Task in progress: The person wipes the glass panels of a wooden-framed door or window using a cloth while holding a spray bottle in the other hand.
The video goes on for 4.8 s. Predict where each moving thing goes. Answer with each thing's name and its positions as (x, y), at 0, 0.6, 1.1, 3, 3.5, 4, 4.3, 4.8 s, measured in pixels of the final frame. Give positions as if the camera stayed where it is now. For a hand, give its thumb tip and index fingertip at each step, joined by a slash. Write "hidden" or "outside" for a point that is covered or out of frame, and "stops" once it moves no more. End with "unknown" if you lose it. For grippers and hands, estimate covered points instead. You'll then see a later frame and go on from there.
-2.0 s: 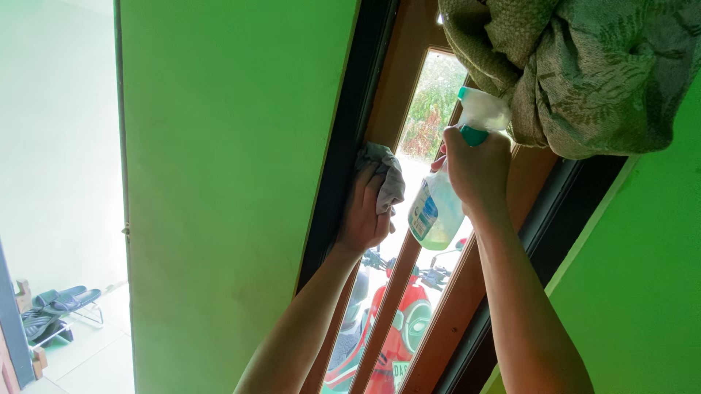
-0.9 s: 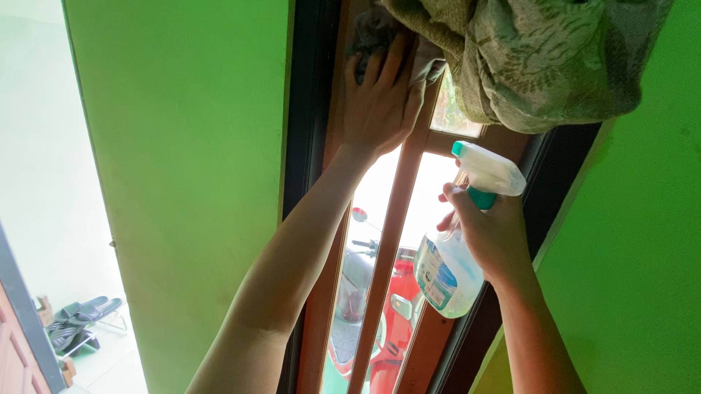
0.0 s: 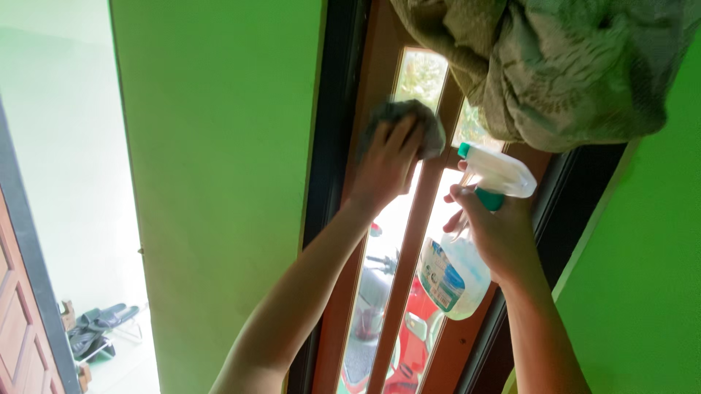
grey cleaning cloth: (414, 124) (413, 106) (425, 66) hidden (417, 190) (429, 124) (428, 149) (410, 198)
clear spray bottle with teal nozzle: (469, 241) (486, 264) (499, 269) (472, 281) (465, 278) (469, 278) stops
left hand: (414, 153)/(419, 130) (412, 126)/(409, 104) (437, 89)/(438, 67) unknown
right hand: (457, 188)/(463, 162) (470, 210)/(472, 185) (483, 220)/(485, 202) (455, 240)/(456, 224) (452, 239)/(452, 213) (457, 238)/(459, 224) (457, 239)/(459, 220) (456, 243)/(458, 236)

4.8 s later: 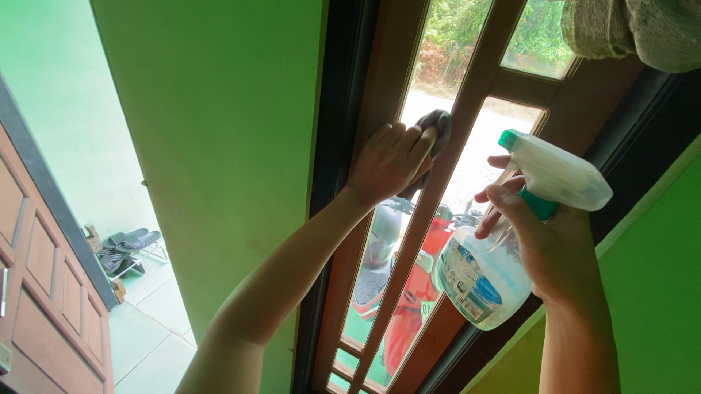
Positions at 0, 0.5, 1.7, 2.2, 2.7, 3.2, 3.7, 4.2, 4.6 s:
grey cleaning cloth: (436, 134) (430, 60) (411, 188) (463, 67) (416, 158) (422, 125) (459, 95) (408, 219) (435, 84)
left hand: (429, 150)/(428, 131) (426, 12)/(419, 7) (411, 204)/(410, 184) (451, 45)/(461, 2) (413, 169)/(410, 149) (409, 109)/(404, 85) (450, 62)/(454, 26) (399, 214)/(402, 193) (426, 96)/(426, 57)
right hand: (493, 192)/(496, 183) (497, 189)/(502, 156) (492, 197)/(494, 177) (497, 196)/(497, 178) (489, 209)/(488, 199) (491, 207)/(492, 192) (495, 206)/(494, 198) (487, 205)/(491, 174) (492, 204)/(493, 179)

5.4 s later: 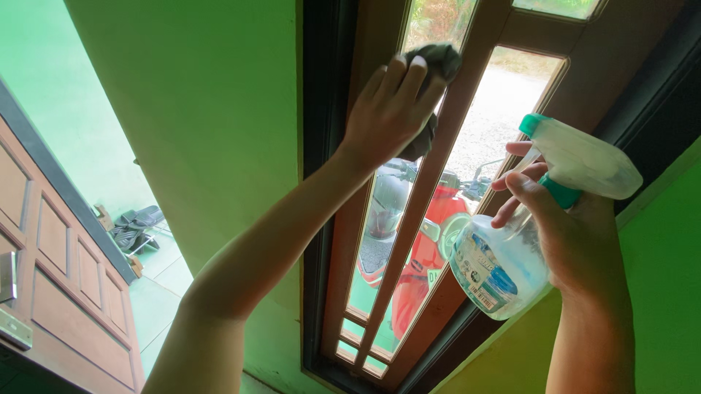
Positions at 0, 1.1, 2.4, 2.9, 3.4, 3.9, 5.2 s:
grey cleaning cloth: (434, 82) (461, 78) (454, 55) (410, 169) (434, 60) (407, 152) (456, 65)
clear spray bottle with teal nozzle: (522, 228) (529, 230) (521, 229) (517, 227) (516, 229) (504, 233) (506, 225)
left hand: (427, 88)/(434, 73) (453, 47)/(452, 29) (439, 82)/(448, 43) (406, 163)/(403, 138) (410, 32)/outside (402, 156)/(399, 134) (451, 59)/(457, 19)
right hand: (514, 182)/(514, 164) (519, 182)/(526, 146) (512, 183)/(512, 160) (508, 183)/(509, 161) (507, 183)/(507, 167) (491, 191)/(493, 176) (497, 173)/(498, 145)

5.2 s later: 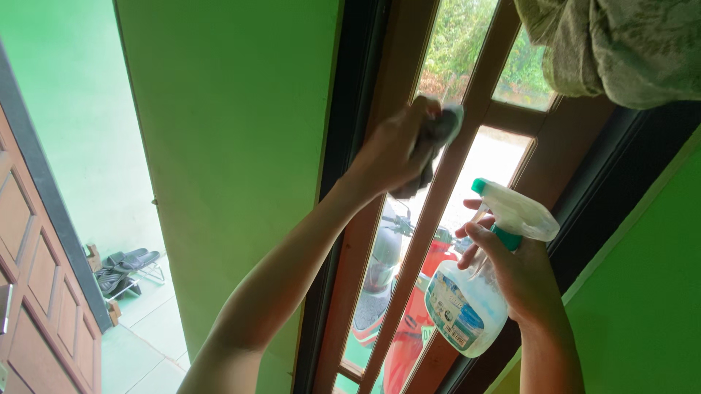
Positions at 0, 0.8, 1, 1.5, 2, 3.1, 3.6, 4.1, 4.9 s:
grey cleaning cloth: (434, 137) (443, 140) (413, 204) (426, 122) (409, 226) (406, 225) (390, 238) (465, 99) (445, 54)
clear spray bottle with teal nozzle: (482, 274) (480, 287) (482, 289) (482, 285) (479, 287) (488, 295) (486, 290) (489, 290) (495, 279)
left hand: (430, 132)/(433, 104) (426, 153)/(430, 135) (402, 219)/(403, 201) (414, 123)/(409, 98) (408, 238)/(401, 230) (404, 239)/(399, 227) (390, 242)/(380, 228) (439, 98)/(436, 67) (445, 39)/outside
right hand: (471, 227)/(472, 203) (469, 250)/(470, 219) (470, 251)/(471, 219) (471, 249)/(470, 230) (468, 248)/(469, 219) (481, 257)/(484, 222) (474, 251)/(473, 223) (479, 248)/(478, 229) (484, 235)/(487, 229)

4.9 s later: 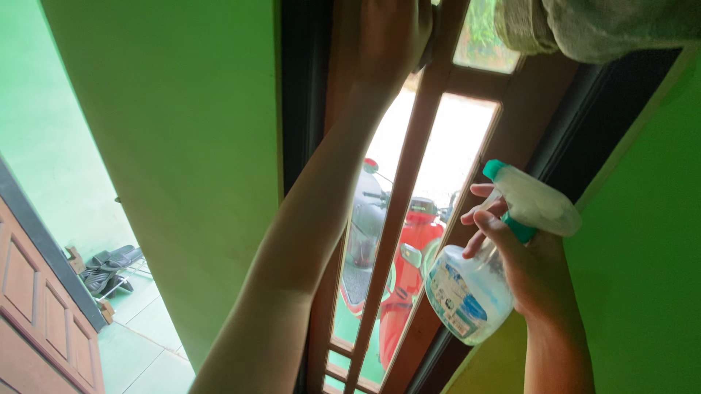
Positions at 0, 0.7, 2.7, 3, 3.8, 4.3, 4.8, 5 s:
grey cleaning cloth: (430, 33) (393, 179) hidden (561, 108) (547, 105) (538, 104) (501, 103) (495, 104)
clear spray bottle with teal nozzle: (489, 259) (502, 212) (545, 305) (543, 308) (550, 304) (545, 303) (551, 306) (552, 307)
left hand: (429, 16)/outside (384, 184)/(376, 165) (538, 81)/(520, 86) (539, 114)/(551, 77) (541, 56)/(517, 68) (513, 113)/(521, 82) (539, 37)/(535, 9) (526, 47)/(516, 27)
right hand: (476, 218)/(478, 211) (512, 156)/(512, 155) (543, 255)/(546, 222) (544, 254)/(552, 219) (555, 257)/(553, 229) (546, 253)/(548, 233) (550, 251)/(551, 224) (555, 252)/(556, 227)

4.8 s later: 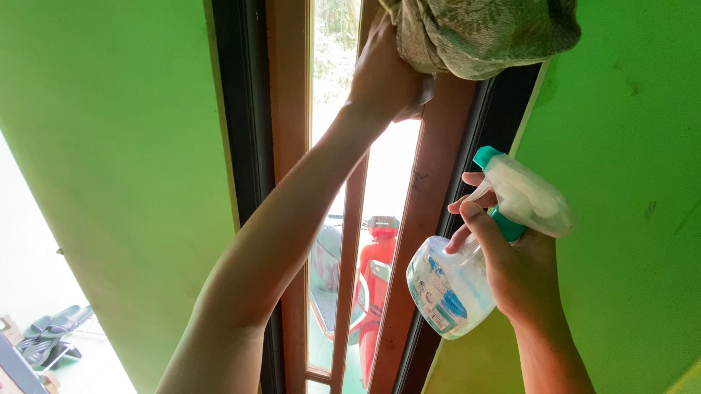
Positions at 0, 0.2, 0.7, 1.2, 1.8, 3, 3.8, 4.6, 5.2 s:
grey cleaning cloth: (419, 98) (416, 101) (426, 87) (445, 106) (449, 91) (381, 28) (427, 101) (457, 86) (449, 80)
left hand: (438, 43)/(430, 22) (431, 52)/(420, 37) (413, 86)/(400, 96) (427, 110)/(441, 83) (438, 93)/(439, 75) (433, 64)/(436, 48) (431, 71)/(426, 46) (424, 98)/(436, 80) (433, 75)/(436, 60)
right hand: (465, 206)/(466, 187) (468, 206)/(470, 188) (470, 206)/(476, 175) (463, 196)/(465, 174) (466, 201)/(467, 179) (470, 202)/(473, 177) (463, 210)/(466, 194) (466, 204)/(470, 181) (461, 211)/(462, 193)

